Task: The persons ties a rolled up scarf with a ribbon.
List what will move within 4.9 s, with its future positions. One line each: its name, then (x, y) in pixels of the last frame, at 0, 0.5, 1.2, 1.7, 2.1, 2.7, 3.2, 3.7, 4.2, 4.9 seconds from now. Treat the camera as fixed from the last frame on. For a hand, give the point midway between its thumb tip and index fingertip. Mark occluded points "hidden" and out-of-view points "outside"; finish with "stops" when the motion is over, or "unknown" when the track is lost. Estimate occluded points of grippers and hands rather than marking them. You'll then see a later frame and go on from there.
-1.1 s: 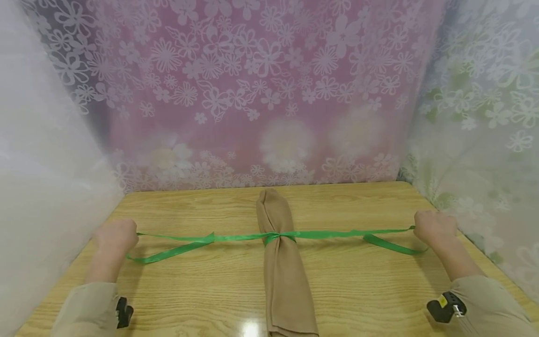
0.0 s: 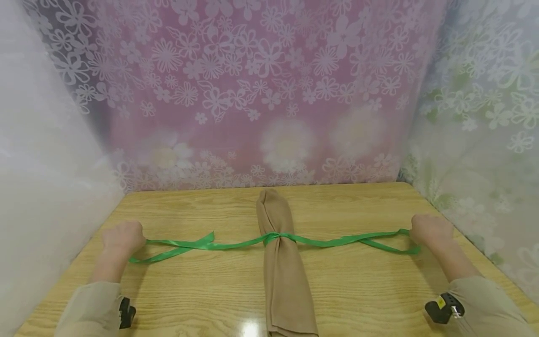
left hand: (145, 241) (172, 218) (199, 194) (223, 208) (249, 230) (255, 247) (246, 242) (239, 237) stops
right hand: (421, 233) (408, 224) (377, 198) (351, 204) (328, 218) (320, 247) (326, 241) (332, 235) stops

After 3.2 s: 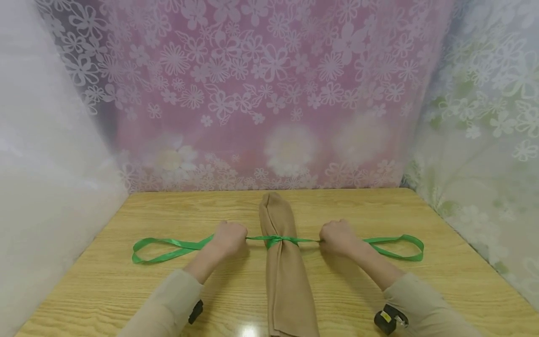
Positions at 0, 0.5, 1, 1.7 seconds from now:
left hand: (248, 244) (242, 239) stops

